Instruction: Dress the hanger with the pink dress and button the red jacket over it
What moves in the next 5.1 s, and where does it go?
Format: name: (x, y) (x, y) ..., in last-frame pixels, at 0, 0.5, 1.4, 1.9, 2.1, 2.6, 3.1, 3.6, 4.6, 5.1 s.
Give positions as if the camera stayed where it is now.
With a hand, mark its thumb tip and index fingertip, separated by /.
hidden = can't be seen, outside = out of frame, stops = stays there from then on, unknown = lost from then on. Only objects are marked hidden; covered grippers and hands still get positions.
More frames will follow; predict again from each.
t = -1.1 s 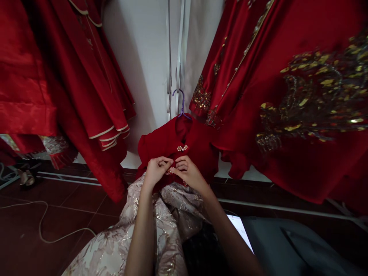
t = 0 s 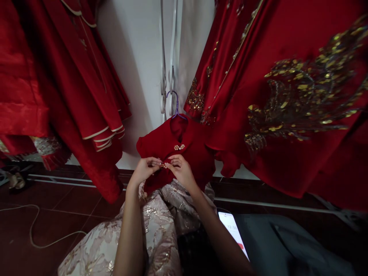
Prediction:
left hand: (162, 167)/(163, 163) (163, 166)/(163, 164) (162, 167)/(163, 164) (160, 167)/(160, 165) (154, 176)/(155, 168) (151, 186)/(151, 172) (155, 174)/(155, 168) (152, 182)/(153, 178) (155, 177)/(154, 177) (153, 176)/(154, 177)
right hand: (167, 164)/(170, 160) (167, 164)/(168, 162) (167, 164)/(166, 163) (166, 165)/(165, 165) (174, 162)/(173, 161) (183, 175)/(180, 173) (183, 180)/(184, 175) (187, 169)/(187, 166) (157, 175)/(158, 174) (158, 174)/(158, 173)

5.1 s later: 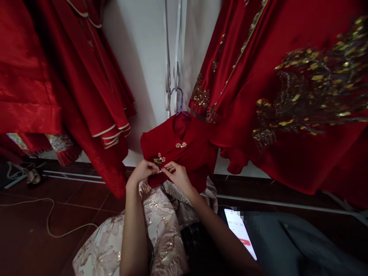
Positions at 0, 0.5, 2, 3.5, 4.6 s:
red jacket with flower buttons: (178, 151) (179, 151) (179, 151) (178, 153) (172, 155)
left hand: (159, 172)/(160, 173) (162, 177)/(159, 171) (157, 176)/(159, 174) (163, 157)/(165, 162) (156, 158)/(159, 158)
right hand: (164, 171)/(164, 169) (174, 168)/(175, 161) (172, 172)/(172, 172) (170, 178)/(171, 178) (150, 179)/(151, 178)

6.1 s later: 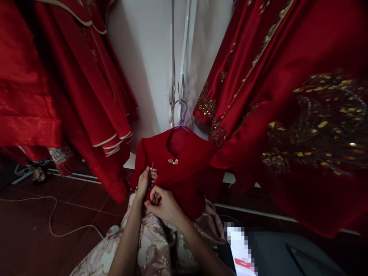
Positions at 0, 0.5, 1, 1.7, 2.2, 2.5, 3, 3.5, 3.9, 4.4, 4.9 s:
red jacket with flower buttons: (174, 169) (181, 170) (187, 175) (192, 178) (195, 192) (202, 207) (185, 164) (144, 191) (142, 207) stops
pink brocade dress: (153, 244) (153, 244) (153, 244) (153, 244) (153, 244) (153, 244) (153, 244) (166, 216) (163, 219) (164, 215) (161, 217)
left hand: (151, 168)/(156, 171) (164, 168)/(160, 178) (179, 164)/(178, 160) (180, 164)/(180, 166) (172, 161)/(170, 161) (160, 156)/(155, 145) (142, 146)/(143, 140) (139, 165)/(140, 166) (144, 156)/(146, 154) (147, 142)/(148, 141) (142, 160)/(143, 160)
right hand: (149, 205)/(152, 202) (161, 206)/(166, 200) (165, 211)/(169, 204) (171, 219)/(170, 214) (172, 191)/(170, 184) (173, 158)/(187, 147) (202, 150)/(211, 142) (210, 164)/(220, 166) (218, 158)/(212, 159) (223, 153)/(220, 153) (244, 185)/(241, 182)

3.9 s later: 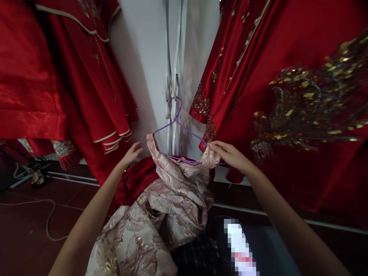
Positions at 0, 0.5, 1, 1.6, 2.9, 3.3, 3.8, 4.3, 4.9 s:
pink brocade dress: (161, 211) (163, 208) (159, 210) (167, 212) (169, 214) (168, 212) (166, 207) stops
left hand: (143, 151)/(145, 149) (145, 137)/(146, 137) (141, 155)/(142, 155) (184, 162)/(186, 164) (186, 166)/(188, 168) (177, 156)/(179, 158) (139, 151)/(140, 152) (137, 151)/(138, 151) (136, 150)/(138, 150)
right hand: (210, 147)/(205, 150) (216, 143)/(213, 144) (235, 170)/(232, 169) (234, 162)/(232, 163) (220, 139)/(218, 139) (213, 139)/(214, 137) (214, 136)/(219, 134) stops

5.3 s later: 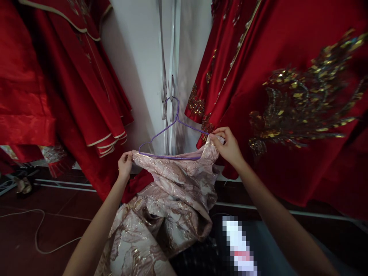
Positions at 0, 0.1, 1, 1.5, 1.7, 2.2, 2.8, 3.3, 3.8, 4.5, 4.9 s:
red jacket with flower buttons: (138, 184) (138, 184) (138, 184) (140, 181) (139, 183) (133, 170) (141, 164) (140, 162) (148, 155) (168, 149) (173, 152)
pink brocade dress: (164, 211) (165, 211) (163, 212) (163, 208) (162, 210) (163, 212) (168, 211) (139, 217) stops
purple wire hanger: (177, 131) (177, 131) (176, 133) (176, 132) (176, 132) (176, 133) (176, 132) (168, 127) stops
left hand: (132, 154)/(133, 154) (132, 154)/(133, 155) (138, 144)/(142, 145) (142, 176)/(140, 174) (138, 177)/(133, 175) (141, 135)/(139, 140) (162, 135)/(160, 137) (156, 138)/(156, 141) (155, 136)/(152, 140) (154, 140)/(150, 143) (161, 146)/(159, 146)
right hand: (211, 137)/(215, 134) (211, 137)/(215, 134) (206, 141)/(211, 137) (207, 140)/(212, 136) (206, 141)/(211, 137) (207, 141)/(211, 137) (198, 146)/(200, 149) (173, 149)/(168, 151) (181, 138)/(177, 132) (234, 140)/(229, 143) (200, 150)/(198, 152)

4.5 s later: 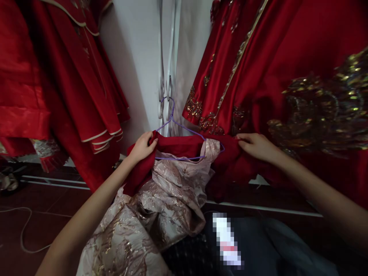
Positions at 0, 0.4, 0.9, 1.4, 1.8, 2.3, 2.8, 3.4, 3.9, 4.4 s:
red jacket with flower buttons: (173, 150) (179, 153) (168, 150) (171, 153) (170, 159) stops
left hand: (157, 140)/(153, 143) (163, 146)/(162, 146) (155, 154)/(153, 152) (159, 162)/(160, 157) (175, 163)/(176, 157) (173, 167)/(173, 163) (173, 170)/(177, 164) (176, 173)/(178, 165) (178, 169)/(179, 166) (181, 171)/(182, 170)
right hand: (237, 143)/(232, 145) (204, 152)/(201, 154) (179, 162)/(175, 166) (186, 164)/(188, 161) (186, 167)/(187, 157) (179, 170)/(179, 160) (183, 165)/(182, 159) stops

